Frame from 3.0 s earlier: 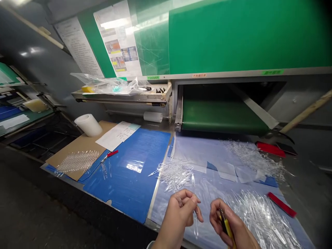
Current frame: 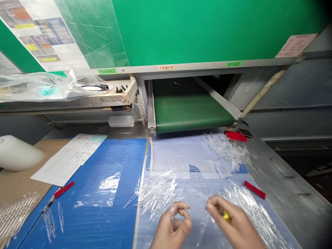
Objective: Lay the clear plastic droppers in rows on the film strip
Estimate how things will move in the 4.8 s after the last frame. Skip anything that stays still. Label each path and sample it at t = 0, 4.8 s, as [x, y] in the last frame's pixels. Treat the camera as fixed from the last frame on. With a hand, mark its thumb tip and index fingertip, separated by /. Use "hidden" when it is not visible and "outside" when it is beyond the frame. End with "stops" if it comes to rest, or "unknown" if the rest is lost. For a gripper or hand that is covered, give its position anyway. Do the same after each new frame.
yellow utility knife: [225, 215] [201, 213]
right hand: [210, 204]/[213, 219] [188, 219]/[195, 211]

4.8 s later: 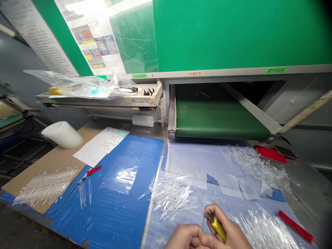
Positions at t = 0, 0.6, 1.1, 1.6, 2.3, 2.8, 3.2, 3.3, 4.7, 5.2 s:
yellow utility knife: [218, 228] hidden hidden hidden hidden [207, 236] stops
bunch of clear plastic droppers: hidden hidden hidden hidden [75, 199] [99, 218] [115, 192] [113, 187] [107, 179] [132, 175]

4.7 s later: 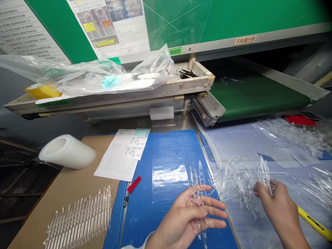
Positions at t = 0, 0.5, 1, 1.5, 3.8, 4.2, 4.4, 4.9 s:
bunch of clear plastic droppers: [198, 197] [202, 179] [268, 186] [260, 190] hidden hidden [193, 231] [180, 227]
left hand: [213, 213]/[212, 188] [220, 179]/[218, 181] [289, 186]/[282, 184] [282, 191]/[271, 184] unknown
right hand: [260, 179]/[267, 179] [275, 183]/[278, 185] [265, 186]/[261, 181] [288, 182]/[269, 178] [214, 191]/[202, 194] [189, 187]/[187, 194] [180, 202]/[178, 203] [172, 183]/[170, 192]

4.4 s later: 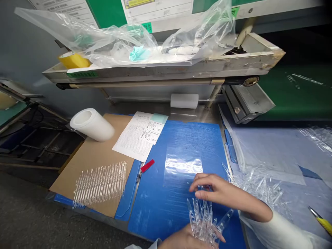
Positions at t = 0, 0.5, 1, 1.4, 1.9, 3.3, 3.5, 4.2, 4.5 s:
bunch of clear plastic droppers: [203, 223] [191, 216] [177, 198] [175, 192] [155, 179] [163, 183] [164, 183] [173, 190] [171, 190]
clear plastic dropper: hidden hidden [206, 188] [196, 188] [187, 183] [180, 182] [180, 182] hidden hidden
left hand: outside/[222, 240] outside/[211, 230] [190, 201]/[187, 198] [190, 197]/[186, 195] [167, 178]/[165, 178] [173, 180]/[170, 177] [172, 181]/[168, 176] [187, 198]/[181, 193] [183, 195]/[177, 191]
right hand: [195, 193]/[192, 193] [189, 173]/[184, 181] [206, 170]/[205, 177] [204, 177]/[202, 175] [204, 188]/[201, 187] [191, 187]/[189, 190] [194, 188]/[190, 189] [192, 185]/[187, 187] [198, 189]/[192, 191]

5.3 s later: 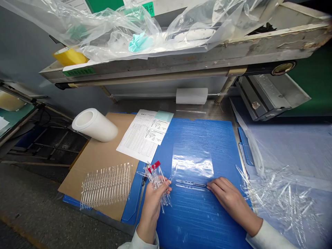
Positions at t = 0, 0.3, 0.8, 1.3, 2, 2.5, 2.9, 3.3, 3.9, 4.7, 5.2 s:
bunch of clear plastic droppers: [158, 183] [158, 181] [163, 181] [164, 183] [174, 195] [174, 197] [170, 197] [170, 197] [166, 194] [153, 181] [159, 183]
left hand: [170, 180]/[166, 179] [171, 180]/[167, 179] [177, 181]/[173, 182] [178, 183]/[174, 183] [176, 201]/[182, 190] [174, 204]/[180, 202] [173, 205]/[176, 203] [173, 205]/[175, 204] [174, 204]/[175, 200] [165, 178]/[163, 178] [170, 182]/[166, 180]
right hand: [210, 187]/[207, 188] [208, 187]/[207, 189] [209, 187]/[208, 190] [208, 188]/[208, 191] [207, 187]/[207, 190] [210, 184]/[209, 185] [208, 190]/[207, 191] [207, 190]/[207, 192] [209, 192]/[200, 188] [210, 192]/[208, 194] [207, 185]/[205, 187]

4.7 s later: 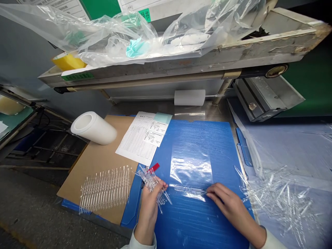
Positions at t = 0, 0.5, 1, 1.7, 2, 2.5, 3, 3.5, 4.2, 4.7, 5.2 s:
bunch of clear plastic droppers: [153, 183] [158, 186] [162, 186] [171, 183] [169, 183] [177, 191] [172, 185] [160, 183] [194, 207] [187, 202] [158, 192]
clear plastic dropper: hidden hidden hidden hidden [186, 201] [187, 202] [180, 212] [188, 181] stops
clear plastic dropper: hidden hidden hidden hidden hidden hidden hidden hidden hidden [199, 197] [195, 177]
left hand: [164, 180]/[162, 180] [170, 184]/[165, 182] [174, 186]/[169, 185] [183, 180]/[179, 179] [178, 177]/[176, 179] [190, 195]/[185, 192] [182, 191]/[178, 189] [171, 185]/[167, 182] [203, 229]/[200, 213] [191, 219]/[190, 216] [168, 195]/[166, 192]
right hand: [209, 194]/[207, 196] [206, 187]/[204, 188] [206, 187]/[202, 186] [197, 196]/[191, 194] [189, 203]/[196, 218] [197, 193]/[196, 199] [200, 201]/[198, 205] [209, 184]/[204, 185] [204, 184]/[198, 178] [210, 187]/[208, 191] [214, 181]/[209, 180]

